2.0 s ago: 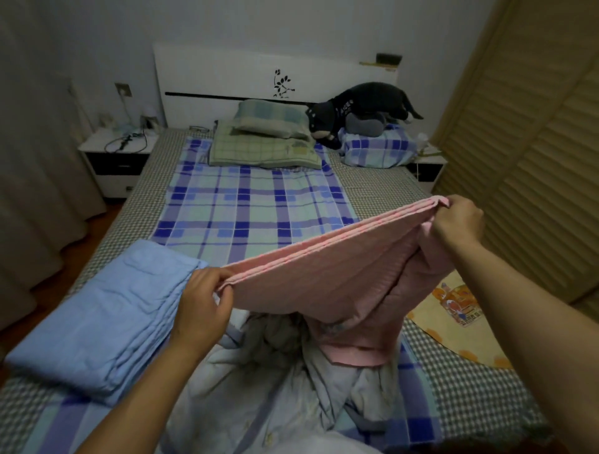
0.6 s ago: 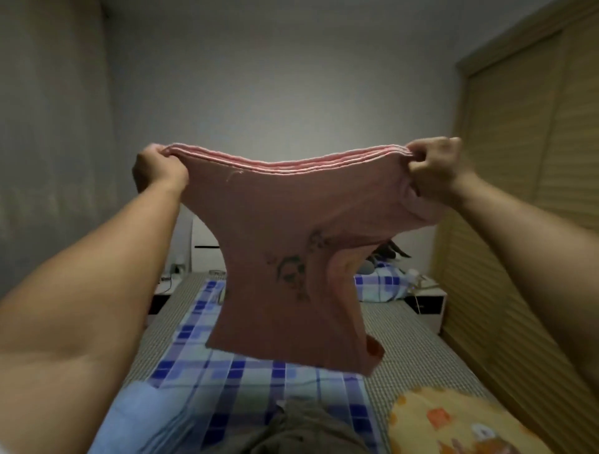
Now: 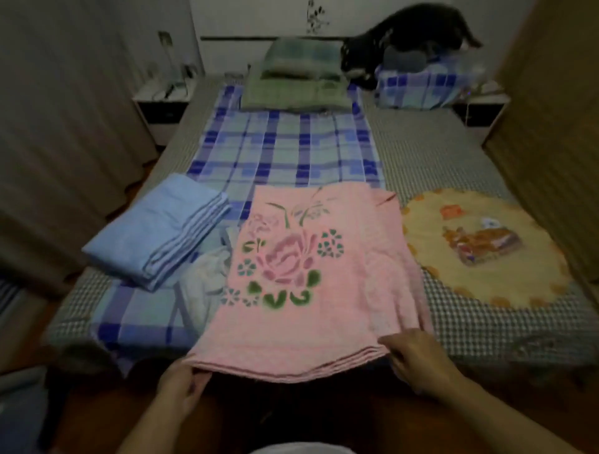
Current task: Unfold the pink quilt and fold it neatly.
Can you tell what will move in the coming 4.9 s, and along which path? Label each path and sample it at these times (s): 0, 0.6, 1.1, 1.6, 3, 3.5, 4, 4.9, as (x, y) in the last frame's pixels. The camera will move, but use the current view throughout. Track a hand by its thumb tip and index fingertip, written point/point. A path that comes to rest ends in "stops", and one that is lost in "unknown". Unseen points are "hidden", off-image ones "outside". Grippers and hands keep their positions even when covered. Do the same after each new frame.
pink floral quilt: (314, 281) (318, 291) (316, 292) outside outside (291, 259) (282, 305) (314, 239)
left hand: (208, 364)/(210, 352) (172, 368)/(160, 361) (192, 353)/(197, 351) outside unknown
right hand: (390, 359)/(383, 350) (421, 372)/(448, 372) (422, 375)/(420, 386) outside unknown

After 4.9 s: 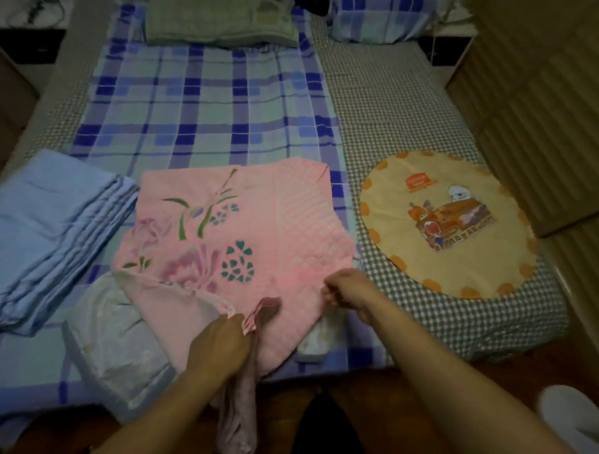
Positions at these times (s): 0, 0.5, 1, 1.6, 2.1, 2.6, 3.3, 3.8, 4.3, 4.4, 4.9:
pink floral quilt: (243, 262) (256, 235) (258, 223) (261, 228) (233, 313) (222, 406) (203, 379) (230, 277) (236, 220) (240, 235) (235, 225)
left hand: (250, 327)/(243, 332) (279, 284)/(270, 295) (275, 290)/(269, 295) (280, 349)/(270, 321) outside outside outside (0, 337)/(11, 324) (105, 154)/(115, 150) (156, 177)/(159, 178) (145, 177)/(141, 181)
right hand: (328, 283)/(325, 285) (325, 176)/(323, 175) (332, 153)/(328, 155) (309, 262)/(315, 273) (263, 452)/(252, 438) outside outside/(387, 449) (382, 273)/(387, 266) (344, 151)/(354, 151) (314, 164)/(330, 163) (293, 186)/(288, 178)

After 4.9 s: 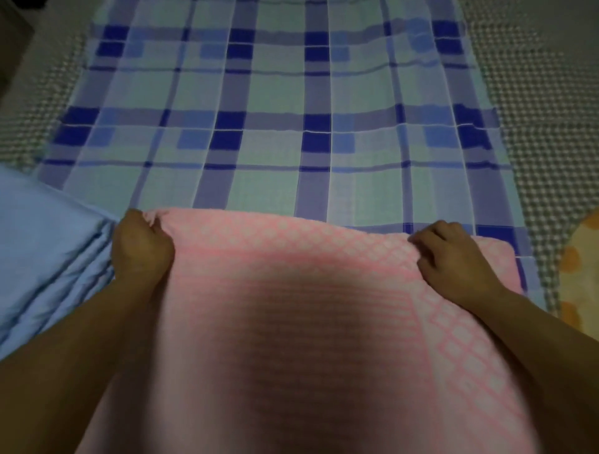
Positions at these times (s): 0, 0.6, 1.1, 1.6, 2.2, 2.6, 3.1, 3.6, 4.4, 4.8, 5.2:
pink floral quilt: (314, 337) (322, 339) (325, 345) hidden hidden outside hidden hidden outside outside outside
left hand: (155, 226)/(148, 230) (180, 249)/(182, 240) (187, 257)/(182, 245) unknown
right hand: (425, 258)/(415, 240) (435, 268)/(435, 249) (456, 258)/(459, 250) unknown

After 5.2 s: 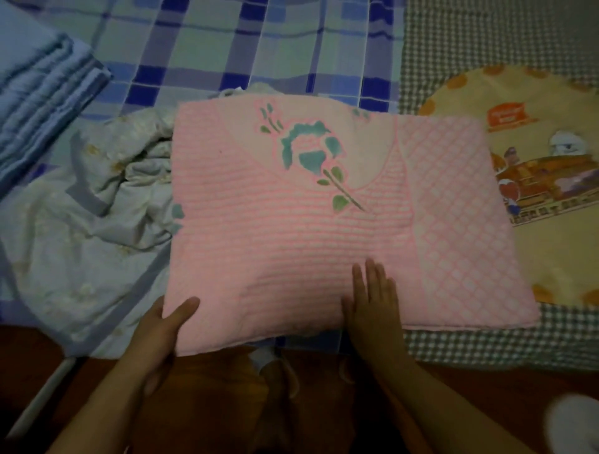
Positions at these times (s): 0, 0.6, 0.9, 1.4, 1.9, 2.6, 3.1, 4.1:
pink floral quilt: (337, 223) (336, 226) (326, 224) (341, 224) (414, 195) (423, 220) (419, 229) (370, 241)
left hand: (204, 295)/(191, 286) (223, 282)/(220, 239) (220, 284)/(219, 248) (226, 296)/(222, 254) (505, 224)/(485, 134) (404, 237)/(364, 221) (415, 264)/(385, 264) (334, 300)/(302, 320)
right hand: (346, 290)/(358, 265) (353, 134)/(365, 115) (333, 105)/(339, 99) (364, 264)/(367, 249) (446, 116)/(421, 113) (519, 230)/(516, 221) (506, 237)/(514, 243) (475, 187)/(463, 192)

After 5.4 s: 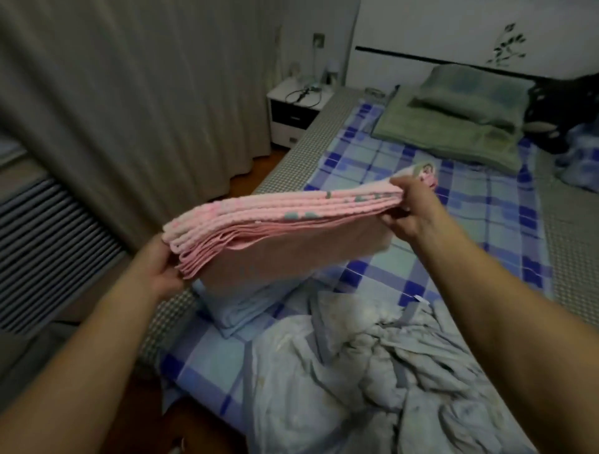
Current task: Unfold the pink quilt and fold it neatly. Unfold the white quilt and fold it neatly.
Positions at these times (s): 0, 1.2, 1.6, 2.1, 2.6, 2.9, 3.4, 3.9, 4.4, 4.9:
pink floral quilt: (295, 234) (256, 253) stops
white quilt with gray trim: (374, 379) (374, 399) (384, 394) (404, 423) (508, 408) outside outside outside outside outside
left hand: (196, 224)/(212, 218) (341, 346)/(316, 323) (339, 319)/(340, 319) (360, 402)/(394, 415) outside/(420, 378) outside unknown
right hand: (386, 183)/(380, 185) outside/(458, 440) (424, 415)/(425, 398) outside/(413, 440) outside unknown

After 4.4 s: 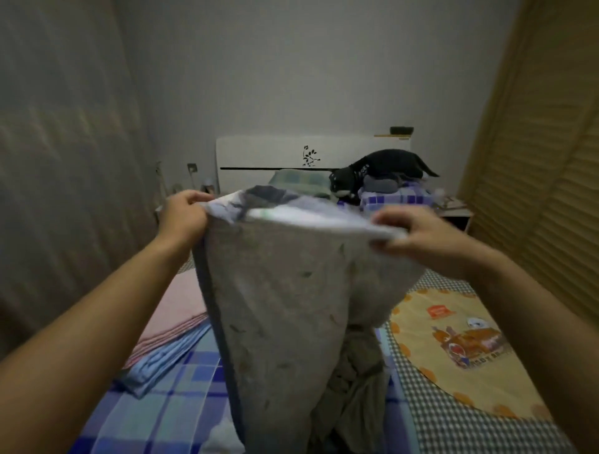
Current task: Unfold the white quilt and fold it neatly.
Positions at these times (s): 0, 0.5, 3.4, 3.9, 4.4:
white quilt with gray trim: (295, 323) (294, 382) hidden hidden (372, 112)
left hand: (213, 208)/(221, 205) (266, 288)/(263, 280) unknown
right hand: (373, 244)/(363, 232) (388, 366)/(389, 376) unknown

